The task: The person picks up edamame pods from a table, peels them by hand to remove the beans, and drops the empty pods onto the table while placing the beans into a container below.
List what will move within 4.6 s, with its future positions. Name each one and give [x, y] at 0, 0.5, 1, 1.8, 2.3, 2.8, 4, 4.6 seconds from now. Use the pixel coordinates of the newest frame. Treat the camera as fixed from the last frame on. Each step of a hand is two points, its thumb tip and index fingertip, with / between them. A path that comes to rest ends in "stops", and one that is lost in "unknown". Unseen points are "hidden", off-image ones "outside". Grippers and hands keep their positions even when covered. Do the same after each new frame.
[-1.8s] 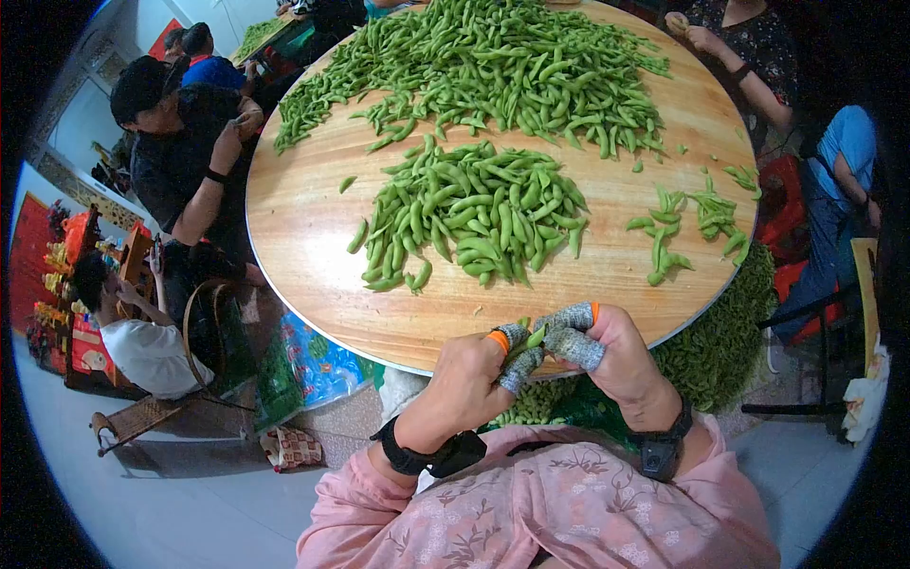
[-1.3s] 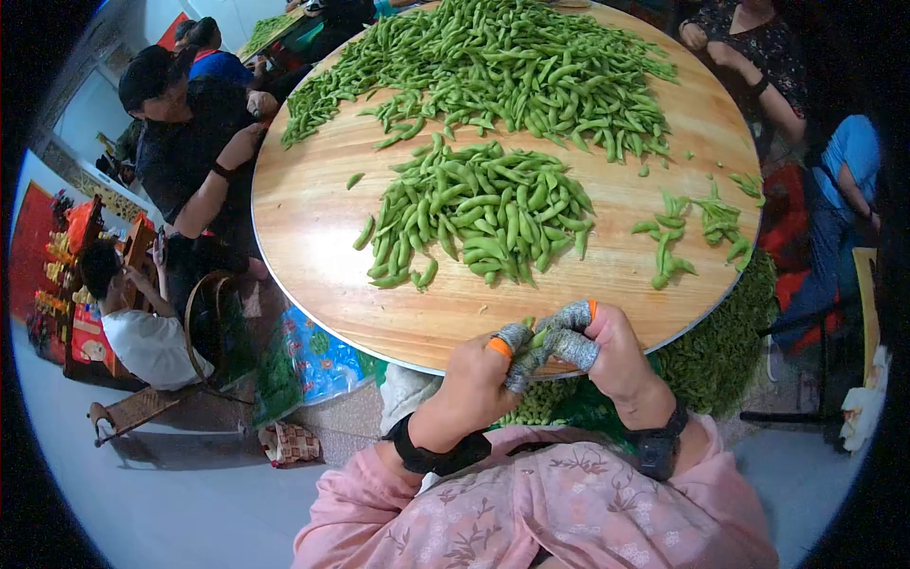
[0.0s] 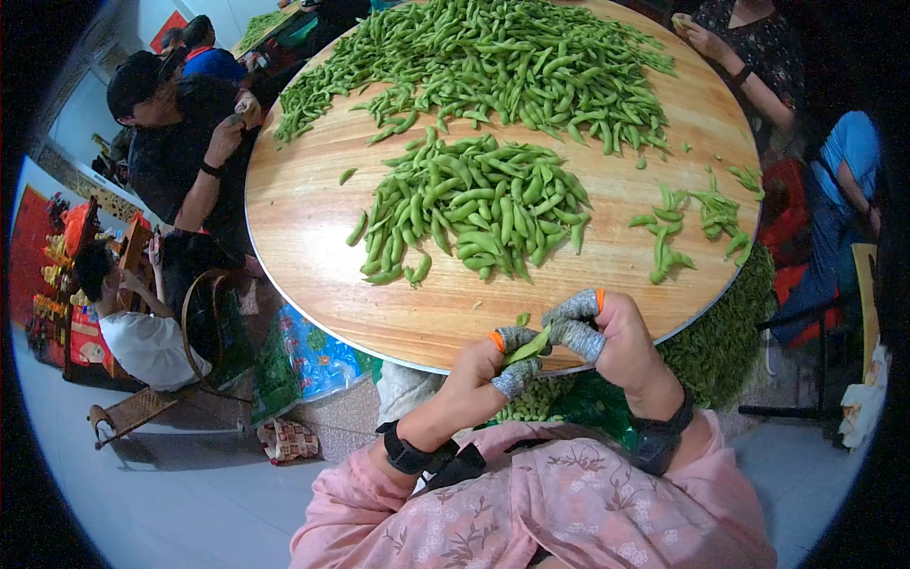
green edamame pod: [529, 347] [537, 340] [685, 242] [697, 279] stops
green edamame pod: hidden hidden hidden [528, 309] [536, 328] [544, 328] [536, 333] [531, 331]
left hand: [536, 363]/[542, 352] [534, 353]/[546, 347] [474, 316]/[489, 284] [526, 319]/[526, 331] [528, 341]/[527, 348] [523, 353]/[519, 330] [527, 340]/[529, 351] [520, 355]/[530, 352]
right hand: [558, 331]/[550, 326] [560, 332]/[552, 327] [686, 253]/[690, 233] [557, 321]/[546, 307] [549, 335]/[540, 330] [553, 334]/[546, 331] [549, 340]/[543, 335] [553, 323]/[544, 325]

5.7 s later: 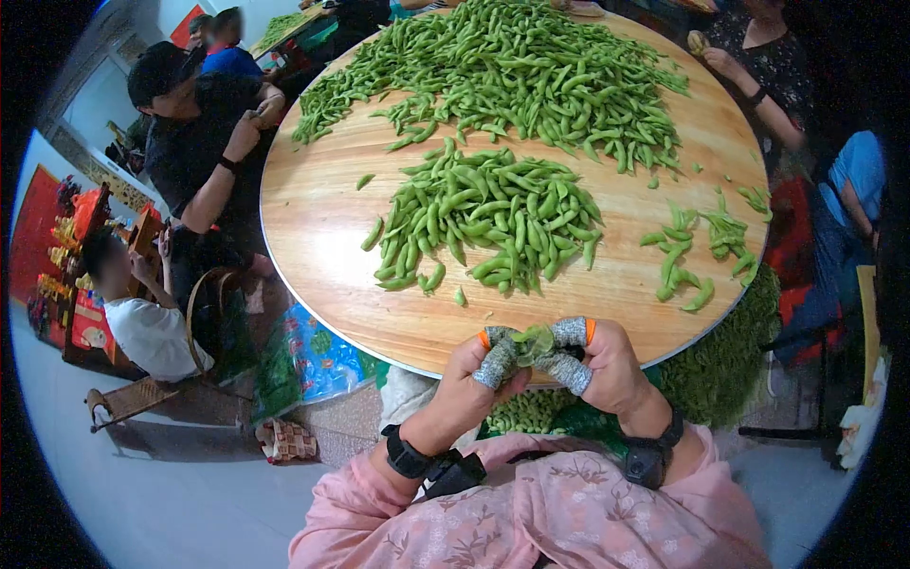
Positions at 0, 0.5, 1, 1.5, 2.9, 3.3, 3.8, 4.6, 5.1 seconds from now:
green edamame pod: [535, 341] [647, 261] [638, 247] stops
short green edamame pod: hidden hidden [440, 283] [527, 323] [548, 354] [540, 346] [529, 342] [633, 272] [588, 314]
left hand: [510, 347]/[519, 351] [453, 307]/[453, 297] [430, 286]/[421, 272] [523, 328]/[518, 302] [520, 391]/[529, 359] [515, 382]/[525, 356] [515, 341]/[524, 356] [458, 273]/[458, 261] [450, 238]/[441, 230]
right hand: [543, 363]/[536, 354] [652, 281]/[651, 268] [690, 294]/[696, 277] [533, 343]/[522, 315] [566, 351]/[556, 347] [555, 348]/[546, 341] [542, 347]/[537, 342] [642, 290]/[636, 264] [602, 315]/[597, 288]

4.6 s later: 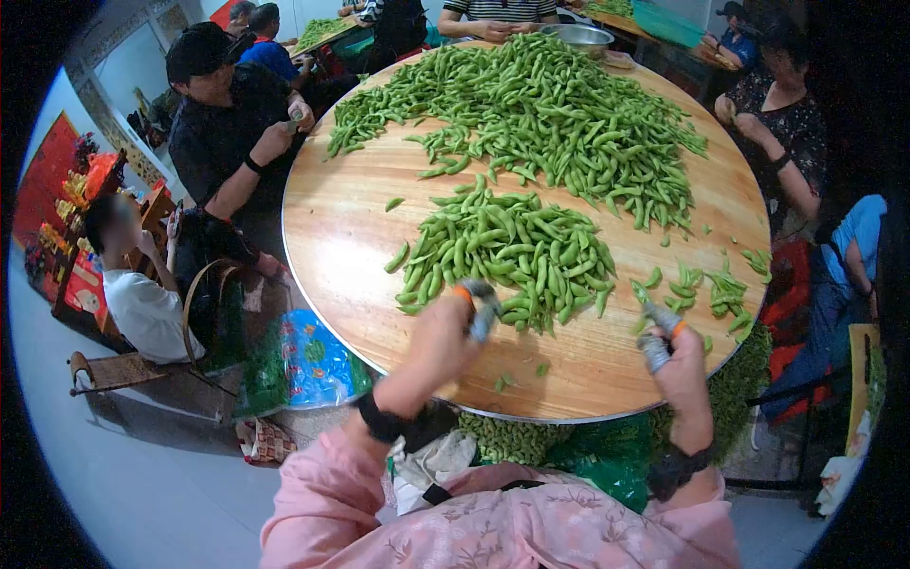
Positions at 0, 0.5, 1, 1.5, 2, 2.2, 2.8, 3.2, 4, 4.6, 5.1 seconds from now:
short green edamame pod: [641, 323] [597, 357] [596, 347] [594, 337] stops
green edamame pod: hidden hidden [590, 357] [587, 366] [591, 368] [584, 372] [585, 380] [578, 377] [562, 370] [577, 378] [574, 386]
left hand: [484, 308]/[485, 297] [479, 273]/[472, 265] [558, 394]/[560, 385] [522, 411]/[533, 387] [525, 408]/[526, 398] [529, 406]/[533, 394] [560, 398]/[553, 399] [555, 395]/[547, 404] [541, 391]/[545, 369] [526, 412]/[547, 384] [544, 400]/[548, 404]
right hand: [647, 340]/[645, 316] [611, 360]/[609, 335] [596, 356]/[583, 341] [584, 380]/[576, 375] [584, 381]/[576, 379] [576, 385]/[571, 381] [570, 390]/[562, 386] [569, 390]/[559, 387] [572, 390]/[565, 385] [576, 387]/[566, 386] [566, 398]/[561, 391]

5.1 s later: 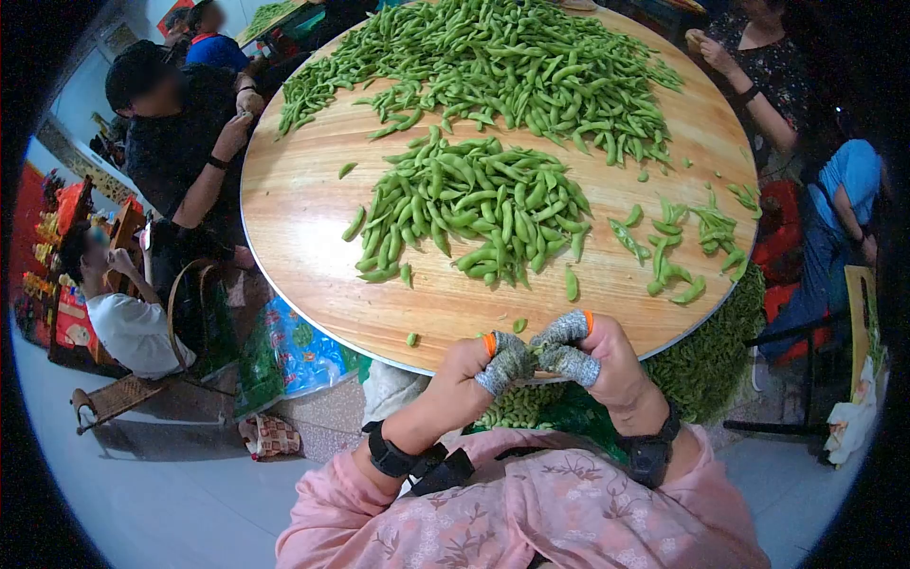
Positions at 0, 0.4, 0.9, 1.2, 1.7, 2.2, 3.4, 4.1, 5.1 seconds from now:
short green edamame pod: [572, 284] [572, 284] [572, 284] [572, 279] [610, 229] stops
green edamame pod: [533, 351] [527, 349] [663, 250] [663, 271] stops
plump green edamame pod: hidden hidden hidden hidden hidden [527, 308] [542, 325] [539, 333] [533, 336]
left hand: [521, 362]/[526, 366] [506, 364]/[528, 349] [465, 332]/[470, 303] [564, 421]/[582, 399] [455, 272]/[453, 258] [506, 335]/[501, 313] [504, 370]/[504, 350] [530, 359]/[526, 359] [519, 369]/[527, 357]
right hand: [545, 358]/[539, 350] [545, 354]/[539, 343] [675, 263]/[677, 243] [574, 315]/[566, 295] [612, 302]/[607, 286] [560, 302]/[543, 283] [564, 336]/[552, 339] [549, 349]/[541, 350] [546, 358]/[540, 356]

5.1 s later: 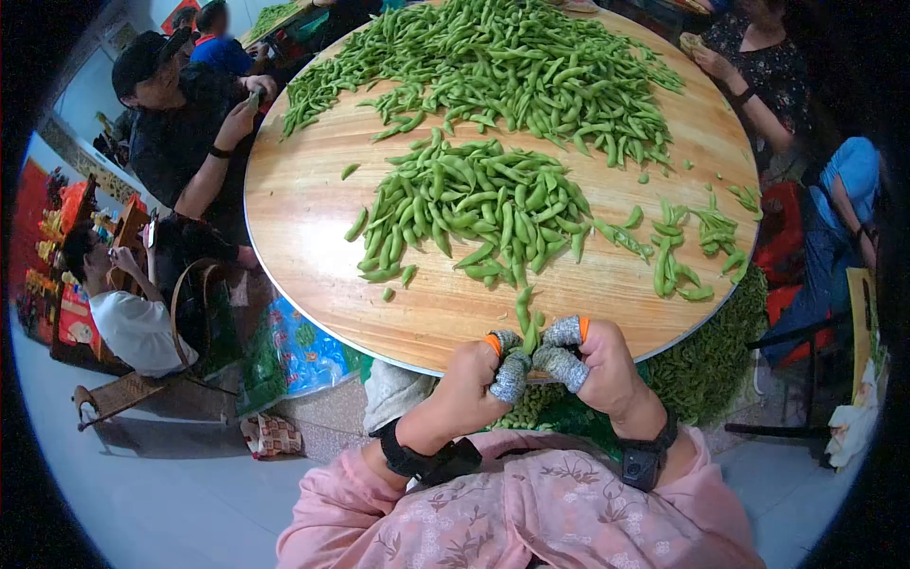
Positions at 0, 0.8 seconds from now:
plump green edamame pod: [532, 336] [536, 360]

